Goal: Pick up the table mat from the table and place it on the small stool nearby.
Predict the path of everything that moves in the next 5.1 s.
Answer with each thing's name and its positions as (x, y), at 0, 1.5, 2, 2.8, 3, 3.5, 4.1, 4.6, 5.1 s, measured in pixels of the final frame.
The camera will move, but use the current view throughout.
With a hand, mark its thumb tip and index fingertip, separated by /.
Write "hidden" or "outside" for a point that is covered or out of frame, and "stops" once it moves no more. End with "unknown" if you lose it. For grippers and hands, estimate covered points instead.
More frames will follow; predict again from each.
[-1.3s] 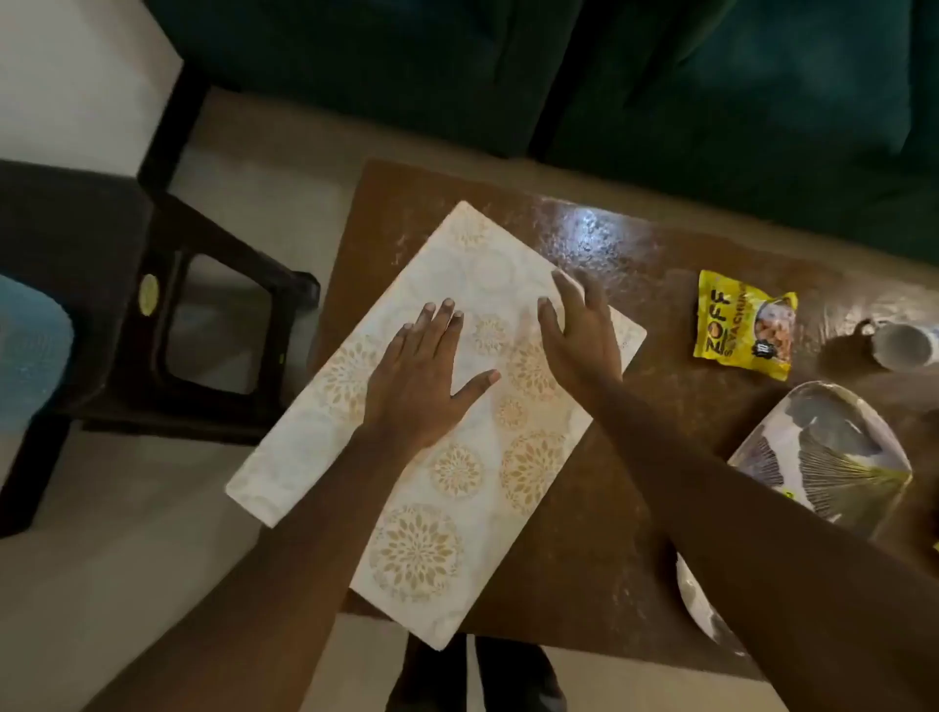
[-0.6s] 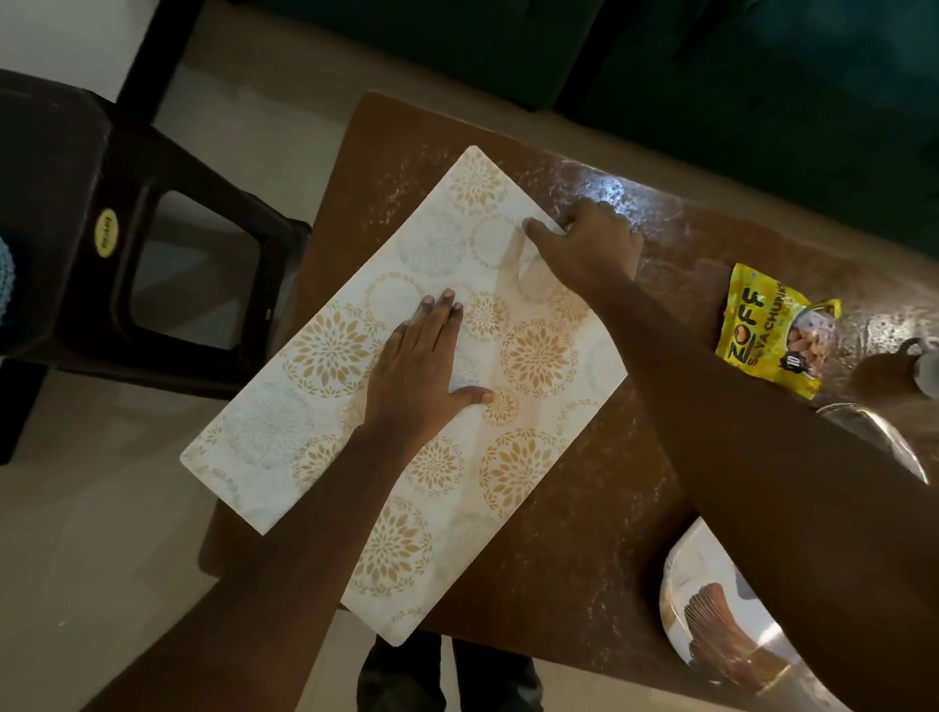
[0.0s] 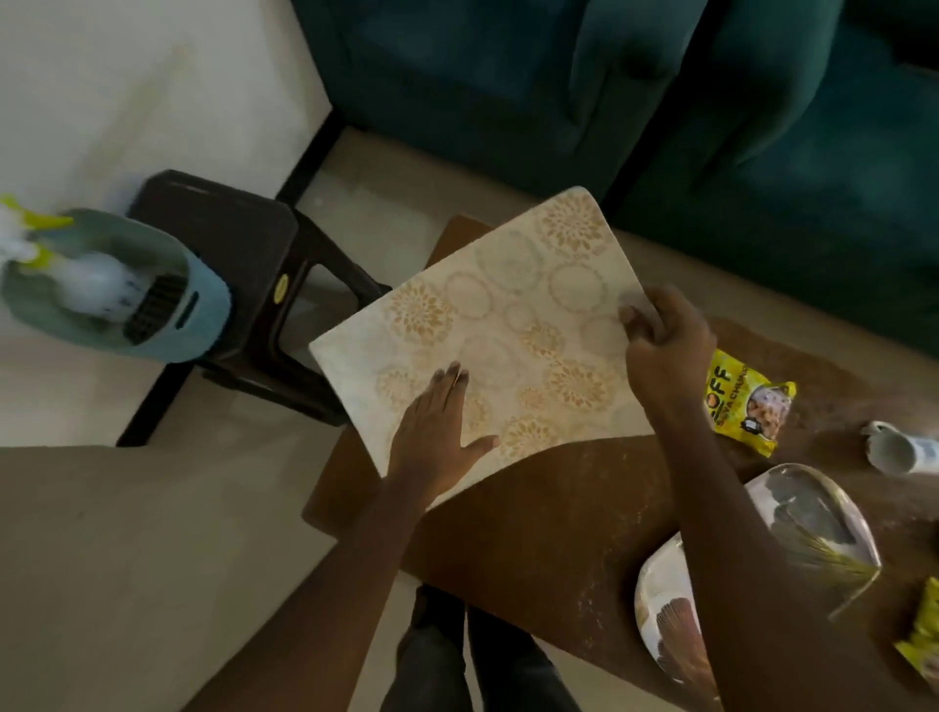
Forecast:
cream floral table mat: (491, 345) outside outside (213, 134) (234, 176) (241, 202) (229, 196) (221, 195) (221, 195)
left hand: (501, 432)/(461, 364) outside outside (158, 161)/(182, 120) (179, 208)/(202, 163) (176, 234)/(200, 190) (164, 221)/(182, 180) (137, 147)/(152, 109) (58, 112)/(67, 70)
right hand: (630, 312)/(630, 289) (248, 166)/(253, 164) (254, 35)/(259, 32) (329, 141)/(339, 145) (338, 183)/(336, 177) (337, 217)/(342, 217) (300, 213)/(340, 201) (203, 139)/(243, 125) (116, 99)/(153, 96)

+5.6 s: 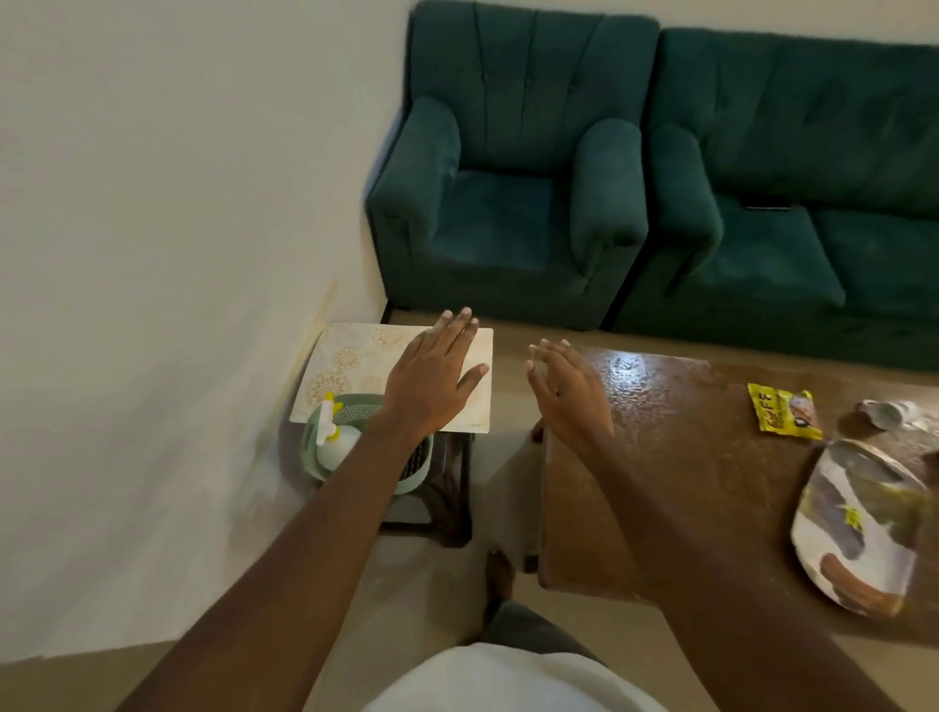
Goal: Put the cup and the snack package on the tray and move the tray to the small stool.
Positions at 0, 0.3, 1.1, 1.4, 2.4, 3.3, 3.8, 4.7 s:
small white cup: (891, 415) (891, 415) (891, 415) (891, 415) (891, 415) (903, 409) (905, 427) (841, 493)
small white cup: hidden outside outside outside outside outside outside (895, 527)
left hand: (483, 362)/(470, 315) (567, 401)/(552, 344) outside outside outside (919, 429)/(897, 389) (926, 446)/(907, 415) (851, 512)/(843, 475)
right hand: (532, 365)/(533, 348) (627, 403)/(637, 370) outside outside outside outside outside (882, 539)/(898, 511)

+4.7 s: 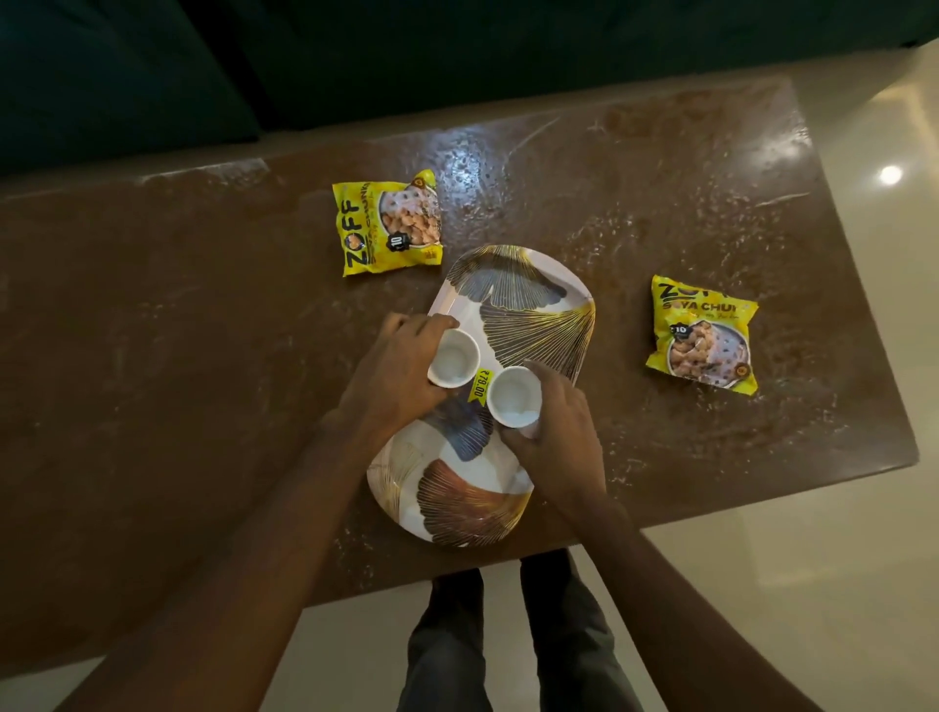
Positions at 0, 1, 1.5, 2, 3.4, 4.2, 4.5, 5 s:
small white cup: (452, 358) (469, 362) (469, 362) (469, 362) (469, 362) (469, 362) (469, 362) (450, 339)
yellow Zoff snack packet: (387, 225) (387, 225) (387, 225) (392, 218) (418, 428) (427, 437) (434, 445) (393, 444)
yellow Zoff snack packet: (703, 335) (696, 318) (619, 278) (547, 260) (509, 310) (513, 313) (517, 315) (538, 308)
left hand: (459, 388)/(452, 327) (502, 330)/(497, 279) (458, 262)/(451, 234) (436, 222)/(382, 181) (470, 453)/(423, 403) (485, 448)/(429, 410) (443, 460)/(374, 471) (410, 476)/(350, 439)
right hand: (493, 423)/(526, 365) (655, 317)/(713, 281) (604, 290)/(631, 232) (540, 279)/(555, 209) (513, 327)/(485, 295) (511, 332)/(495, 288) (507, 316)/(510, 262) (510, 297)/(526, 241)

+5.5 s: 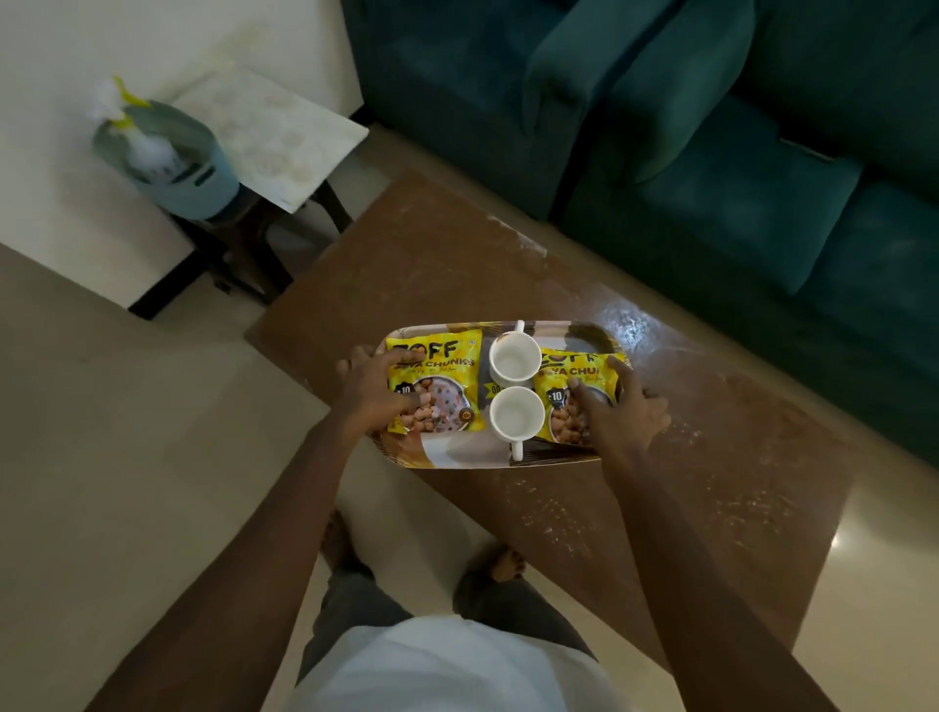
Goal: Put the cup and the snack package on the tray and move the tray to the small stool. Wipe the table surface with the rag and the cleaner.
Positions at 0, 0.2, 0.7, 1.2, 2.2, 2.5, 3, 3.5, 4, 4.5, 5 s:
small white cup: (515, 358) (452, 332) (242, 238) (149, 133) outside outside (255, 77) (257, 109) stops
small white cup: (516, 414) (448, 389) (223, 296) (132, 180) outside outside (231, 96) (235, 127) stops
yellow Zoff snack packet: (436, 382) (369, 356) (149, 260) (69, 161) outside outside (212, 67) (219, 99) stops
yellow Zoff snack packet: (578, 395) (520, 371) (311, 290) (215, 174) outside (201, 15) (277, 115) (277, 145) stops
oval leaf-patterned tray: (499, 396) (438, 371) (234, 284) (149, 181) outside (162, 6) (246, 102) (252, 133) stops
left hand: (424, 397)/(421, 354) (359, 372)/(356, 329) (140, 274)/(148, 230) (62, 174)/(68, 138) outside outside (208, 75)/(223, 53) (214, 109)/(231, 93) (213, 113)/(228, 98) (197, 98)/(208, 86) (118, 122)/(155, 104)
right hand: (573, 377)/(609, 361) (514, 354)/(555, 336) (304, 268)/(360, 256) (200, 150)/(264, 147) outside outside/(250, 13) (282, 107)/(312, 115) (278, 138)/(308, 145) (274, 140)/(305, 149) (261, 119)/(281, 121) (181, 148)/(187, 149)

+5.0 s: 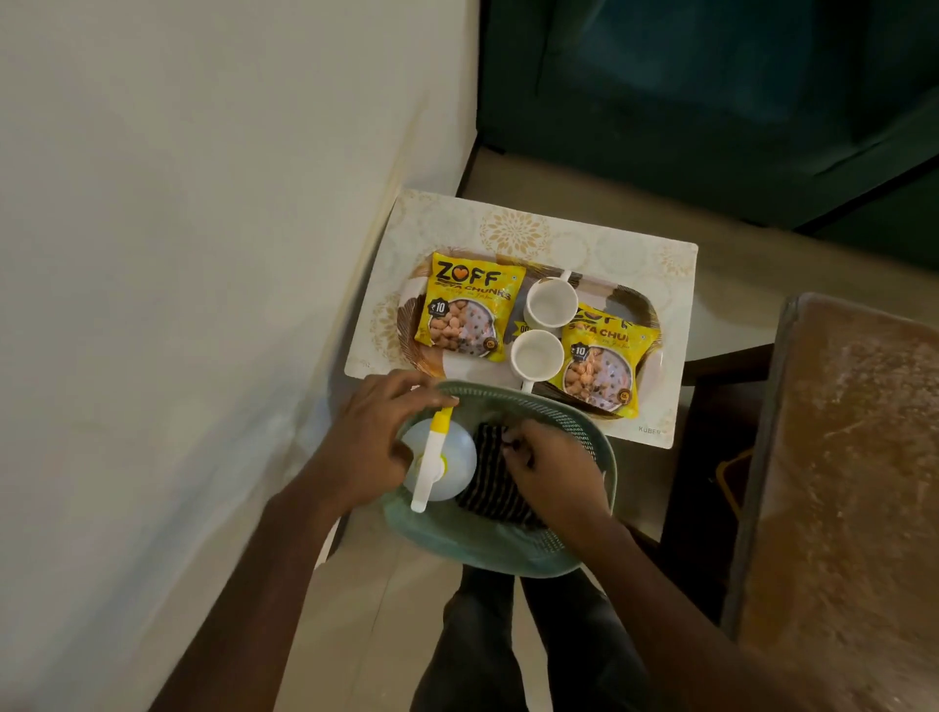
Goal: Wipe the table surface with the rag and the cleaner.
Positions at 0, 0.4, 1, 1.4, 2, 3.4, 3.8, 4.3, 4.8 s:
white spray bottle with yellow nozzle: (437, 460) (435, 466) (450, 481) (532, 558) outside outside outside outside outside
dark checked rag: (496, 473) (509, 461) (548, 489) (770, 594) outside outside outside outside outside
left hand: (395, 454)/(451, 396) (461, 512)/(447, 413) (501, 515)/(454, 431) (673, 624)/(569, 447) outside unknown
right hand: (508, 447)/(506, 436) (468, 500)/(497, 449) (579, 460)/(559, 454) (787, 577)/(694, 501) outside outside outside outside outside

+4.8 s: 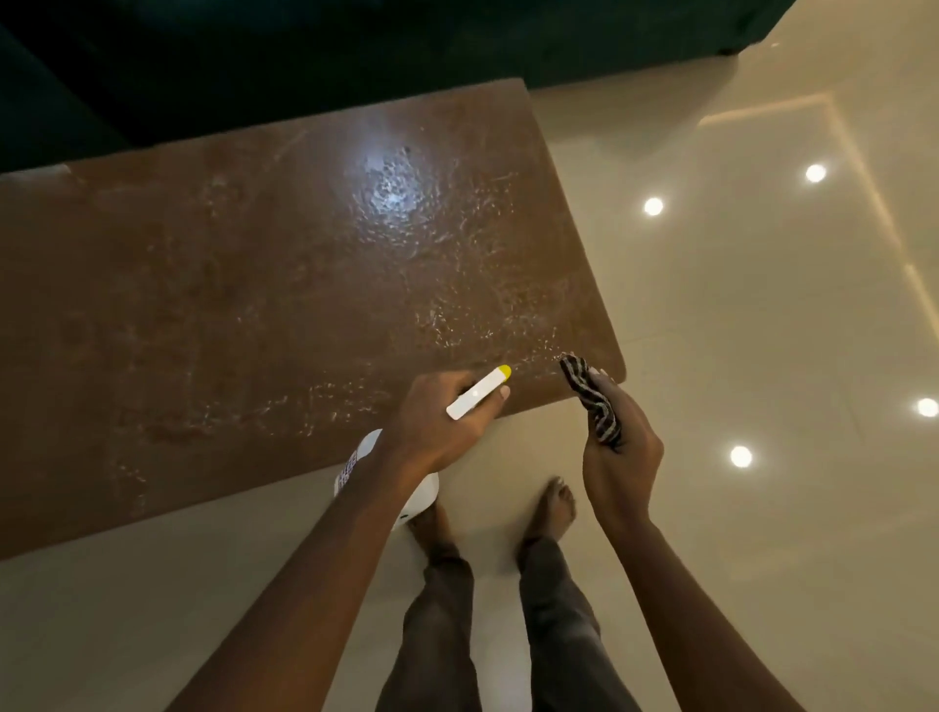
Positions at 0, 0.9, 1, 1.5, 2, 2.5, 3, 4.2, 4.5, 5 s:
white spray bottle with yellow nozzle: (408, 458) (439, 419) (432, 421) (425, 426) (427, 409) (421, 370) (422, 350) (422, 295) (394, 281) (379, 253)
dark checked rag: (591, 399) (589, 306) (557, 323) (590, 323) (563, 313) (557, 300) (555, 307) (552, 250) (553, 242) (546, 231)
left hand: (501, 386)/(466, 417) (492, 347)/(473, 379) (480, 345)/(465, 378) (471, 347)/(457, 375) (472, 323)/(461, 351) (476, 274)/(467, 302) (479, 256)/(468, 292) (448, 188)/(456, 218) (452, 184)/(448, 226) (436, 161)/(427, 195)
right hand: (601, 434)/(599, 374) (573, 316)/(583, 285) (516, 342)/(521, 304) (558, 346)/(561, 310) (535, 340)/(531, 303) (524, 324)/(522, 285) (524, 328)/(516, 294) (530, 273)/(521, 235) (527, 259)/(526, 223) (517, 249)/(520, 212)

